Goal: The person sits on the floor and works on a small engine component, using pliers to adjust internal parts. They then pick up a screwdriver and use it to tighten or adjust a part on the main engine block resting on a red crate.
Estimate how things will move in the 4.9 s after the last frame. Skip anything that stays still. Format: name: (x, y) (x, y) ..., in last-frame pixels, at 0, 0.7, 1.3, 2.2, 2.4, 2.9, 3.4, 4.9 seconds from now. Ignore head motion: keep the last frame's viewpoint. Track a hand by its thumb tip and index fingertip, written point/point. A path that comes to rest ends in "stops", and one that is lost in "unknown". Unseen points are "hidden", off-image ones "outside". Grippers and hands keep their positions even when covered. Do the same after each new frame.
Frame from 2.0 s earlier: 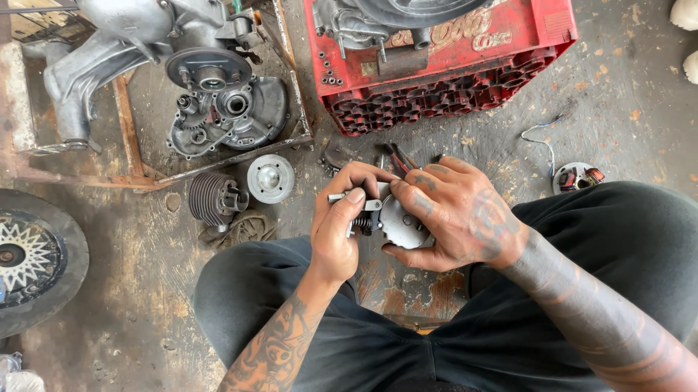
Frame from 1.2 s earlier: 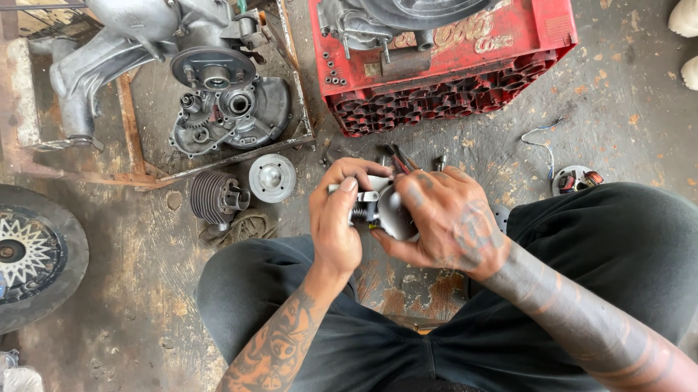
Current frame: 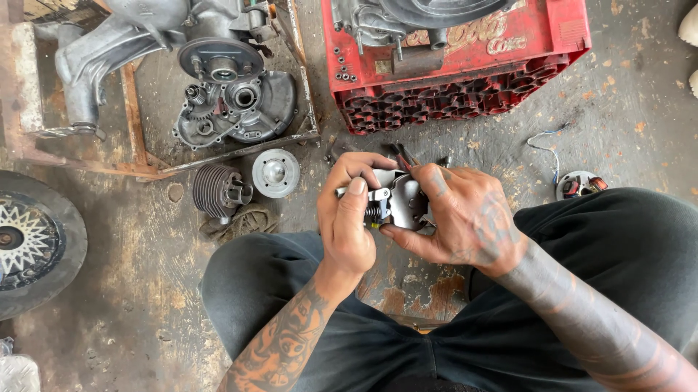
left hand: (361, 188)/(378, 192) (370, 195)/(384, 195) (361, 190)/(377, 196) (367, 190)/(383, 194) (365, 192)/(381, 196) (372, 194)/(384, 197) (364, 192)/(381, 198) (377, 203)/(389, 203)
right hand: (388, 228)/(416, 170) (385, 228)/(426, 169) (393, 240)/(414, 173) (393, 234)/(419, 168) (392, 239)/(416, 168) (390, 236)/(423, 173) (392, 243)/(419, 182) (391, 238)/(427, 176)

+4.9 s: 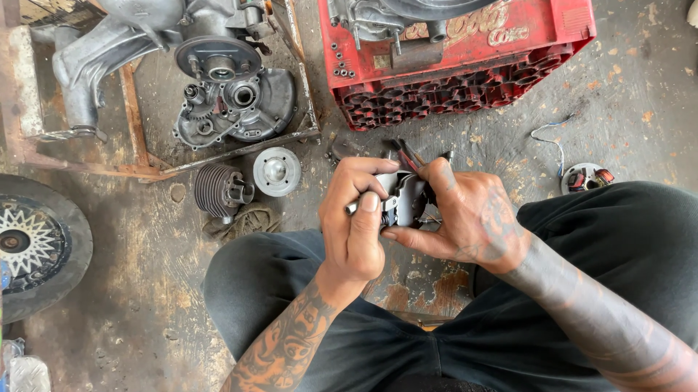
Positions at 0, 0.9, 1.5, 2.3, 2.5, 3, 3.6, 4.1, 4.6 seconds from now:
right hand: (391, 234)/(427, 172) (397, 240)/(419, 181) (398, 248)/(419, 190) (397, 242)/(425, 189) (398, 245)/(425, 190) (397, 245)/(426, 187) (395, 248)/(429, 195) stops

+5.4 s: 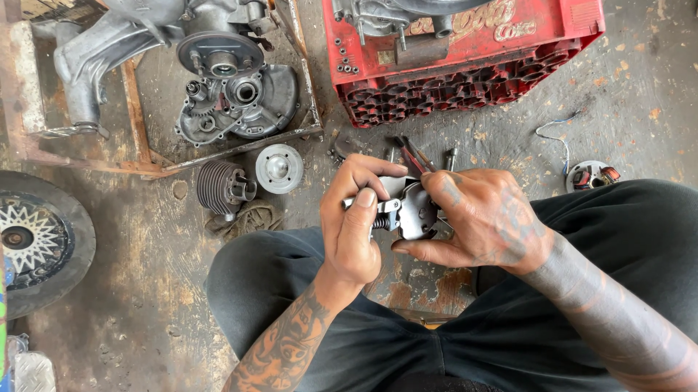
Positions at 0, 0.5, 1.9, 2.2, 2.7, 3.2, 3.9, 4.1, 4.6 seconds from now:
right hand: (402, 246)/(432, 189) (402, 253)/(431, 199) (407, 257)/(432, 205) (407, 257)/(432, 206) (408, 259)/(435, 209) (402, 261)/(427, 214) (398, 259)/(421, 206) stops

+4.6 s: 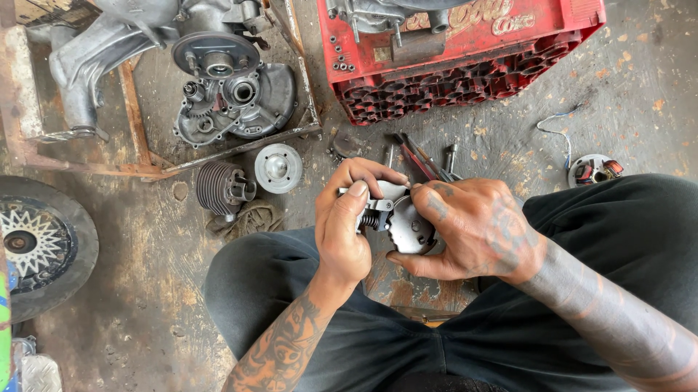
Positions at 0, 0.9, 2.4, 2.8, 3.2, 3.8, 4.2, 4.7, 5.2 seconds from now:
silver gear selector assembly with spring and notched disc: (394, 218) (396, 211) (390, 217) (357, 229) (340, 225) (341, 218) (349, 184) (340, 115) (329, 57)
left hand: (358, 194)/(381, 198) (357, 191)/(377, 195) (358, 194)/(377, 204) (321, 191)/(351, 204) (299, 190)/(333, 208) (302, 167)/(340, 195) (295, 143)/(338, 160) (267, 55)/(305, 44) (306, 91)/(286, 38)
right hand: (395, 255)/(423, 207) (398, 244)/(433, 199) (388, 274)/(418, 193) (387, 270)/(397, 203) (375, 261)/(391, 208) (369, 260)/(388, 206) (379, 220)/(404, 169) (364, 147)/(359, 100) (344, 98)/(354, 65)

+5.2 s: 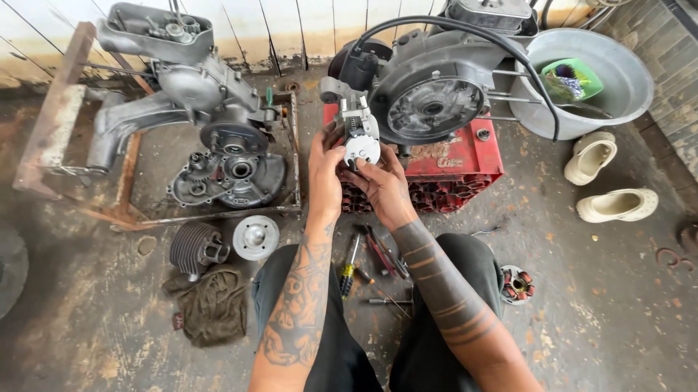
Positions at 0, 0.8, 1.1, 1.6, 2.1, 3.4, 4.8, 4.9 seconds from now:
silver gear selector assembly with spring and notched disc: (360, 135) (353, 144) (351, 146) (349, 145) (356, 151) (360, 156) stops
left hand: (349, 146)/(339, 119) (382, 160)/(340, 130) (371, 154)/(334, 131) (359, 153)/(334, 130) (372, 169)/(346, 125) (373, 176)/(339, 123) stops
right hand: (361, 161)/(369, 146) (360, 171)/(373, 143) (358, 175)/(372, 143) (355, 177)/(371, 143) (362, 177)/(389, 145) stops

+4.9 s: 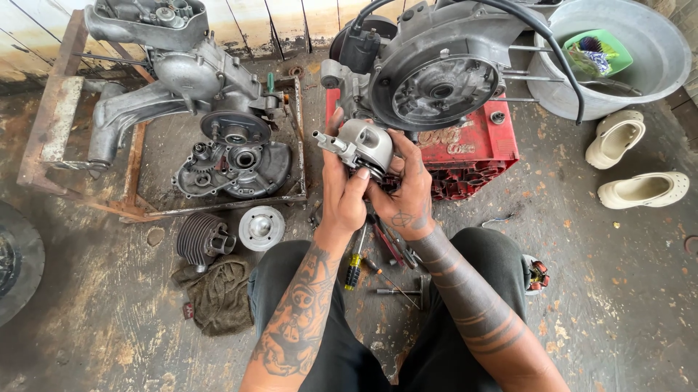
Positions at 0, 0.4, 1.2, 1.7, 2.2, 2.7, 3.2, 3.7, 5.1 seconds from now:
silver gear selector assembly with spring and notched disc: (360, 148) (362, 148) (373, 141) (370, 145) (366, 146) (371, 142) (380, 141) (387, 139) (350, 180)
left hand: (369, 171)/(341, 113) (368, 167)/(349, 117) (365, 171)/(360, 121) (367, 176)/(355, 117) (370, 176)/(353, 121) (380, 175)/(362, 120) (379, 168)/(364, 122) (388, 168)/(368, 120) (306, 161)/(341, 149)
right hand: (366, 174)/(394, 132) (364, 177)/(384, 129) (381, 173)/(388, 138) (375, 177)/(385, 138) (369, 179)/(382, 138) (373, 175)/(386, 138) (389, 168)/(389, 139) (403, 162)/(392, 133) (337, 211)/(369, 162)

